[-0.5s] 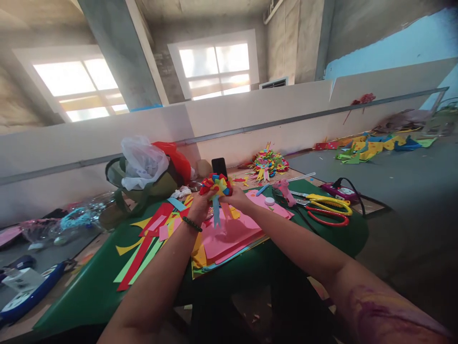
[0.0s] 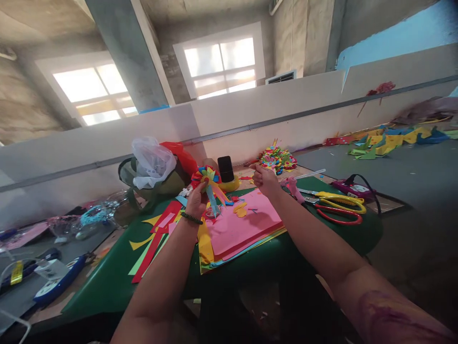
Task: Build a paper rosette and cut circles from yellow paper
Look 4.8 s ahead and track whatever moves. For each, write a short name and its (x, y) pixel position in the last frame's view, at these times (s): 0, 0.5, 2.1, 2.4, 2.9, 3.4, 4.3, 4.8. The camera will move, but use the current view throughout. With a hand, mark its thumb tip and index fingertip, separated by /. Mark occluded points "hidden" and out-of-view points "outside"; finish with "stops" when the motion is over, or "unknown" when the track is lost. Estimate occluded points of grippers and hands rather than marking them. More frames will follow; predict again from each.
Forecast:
multicolored paper rosette: (207, 178) (220, 180) hidden (188, 175) (216, 178) (212, 178) (216, 173) (224, 178)
left hand: (208, 179)/(205, 179) (221, 184)/(217, 181) unknown
right hand: (252, 159)/(250, 168) (226, 183)/(228, 182) (281, 152)/(285, 150) (276, 149)/(278, 149) (226, 189)/(230, 192) (272, 148)/(272, 151) (260, 160)/(260, 157) (244, 168)/(245, 167)

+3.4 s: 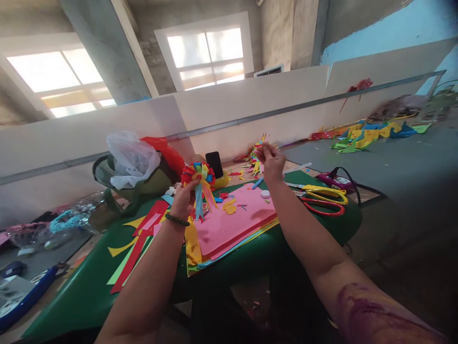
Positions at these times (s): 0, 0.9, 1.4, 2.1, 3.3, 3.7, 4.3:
multicolored paper rosette: (198, 176) (202, 171) (210, 175) (184, 166) (170, 171) (199, 168) (186, 169)
left hand: (202, 179)/(198, 175) (201, 180)/(197, 177) (208, 184)/(204, 181) (186, 174)/(180, 177) (175, 175)/(169, 181) (200, 177)/(194, 176) (190, 178)/(183, 178)
right hand: (259, 144)/(260, 146) (248, 156)/(247, 153) (231, 164)/(233, 164) (218, 193)/(225, 200) (253, 149)/(255, 155) (210, 185)/(211, 204) (224, 170)/(227, 176)

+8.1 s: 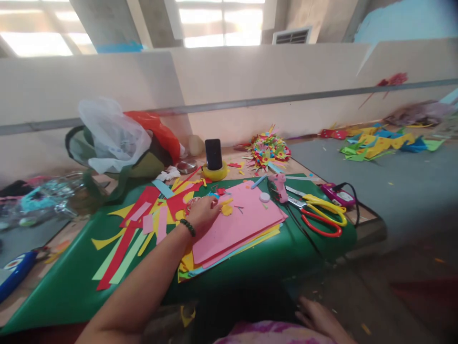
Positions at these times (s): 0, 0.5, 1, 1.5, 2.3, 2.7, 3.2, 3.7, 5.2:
small yellow paper strip: (225, 202) (215, 187) (185, 171) (180, 172) (172, 171) (176, 179) (198, 182) (200, 176) (203, 186)
thin red paper strip: hidden hidden hidden hidden hidden hidden hidden (187, 178) (198, 187)
left hand: (220, 203)/(218, 204) (214, 191)/(211, 193) (184, 178)/(182, 179) (180, 177)/(177, 179) (176, 176)/(171, 178) (178, 184)/(176, 182) (195, 184)/(190, 185) (199, 183)/(194, 183) (203, 184)/(204, 185)

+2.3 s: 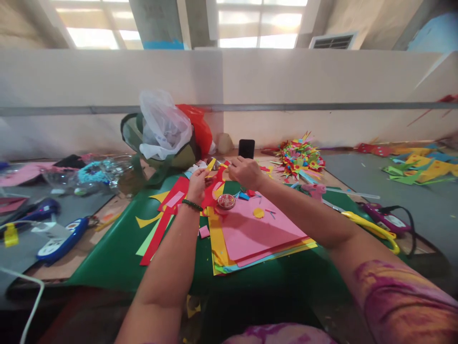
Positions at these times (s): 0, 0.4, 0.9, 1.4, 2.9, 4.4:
small yellow paper strip: (211, 164) (212, 172) (232, 179) (236, 173) (242, 184) (222, 179)
thin red paper strip: hidden hidden hidden (223, 173) (234, 183) (225, 174)
left hand: (213, 170)/(208, 171) (212, 177)/(211, 175) (228, 180)/(224, 180) (233, 180)/(229, 179) (239, 181)/(239, 182) (221, 175)/(221, 174)
right hand: (230, 171)/(231, 172) (248, 171)/(246, 172) (250, 182)/(249, 184) (244, 184)/(240, 183) (242, 186)/(244, 186) (252, 189)/(249, 189)

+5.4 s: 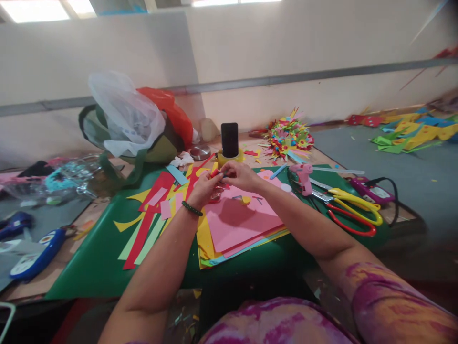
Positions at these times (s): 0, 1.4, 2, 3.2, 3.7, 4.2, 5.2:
thin red paper strip: (213, 172) (202, 164) stops
pink paper scrap: hidden (248, 188) (257, 193) (236, 191) (299, 179) hidden hidden
right hand: (222, 177)/(221, 172) (245, 177)/(245, 179) (261, 188)/(258, 190) (235, 192)/(236, 193) (298, 182)/(304, 184) unknown

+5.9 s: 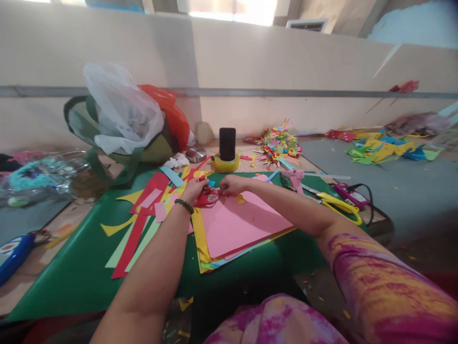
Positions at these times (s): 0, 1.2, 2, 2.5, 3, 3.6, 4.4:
small yellow paper strip: (200, 176) (201, 174) (203, 174) (204, 173) (204, 174) (200, 169) (216, 175)
left hand: (211, 181)/(206, 179) (210, 181)/(208, 179) (212, 181)/(209, 180) (211, 181)/(209, 181) (212, 181)/(210, 180) (214, 176)/(206, 176) (225, 182)/(220, 184)
right hand: (225, 194)/(223, 194) (371, 328)/(353, 332) (293, 218)/(285, 221) (306, 231)/(295, 227) (323, 246)/(315, 252) (256, 251)/(247, 228) (257, 249)/(247, 226)

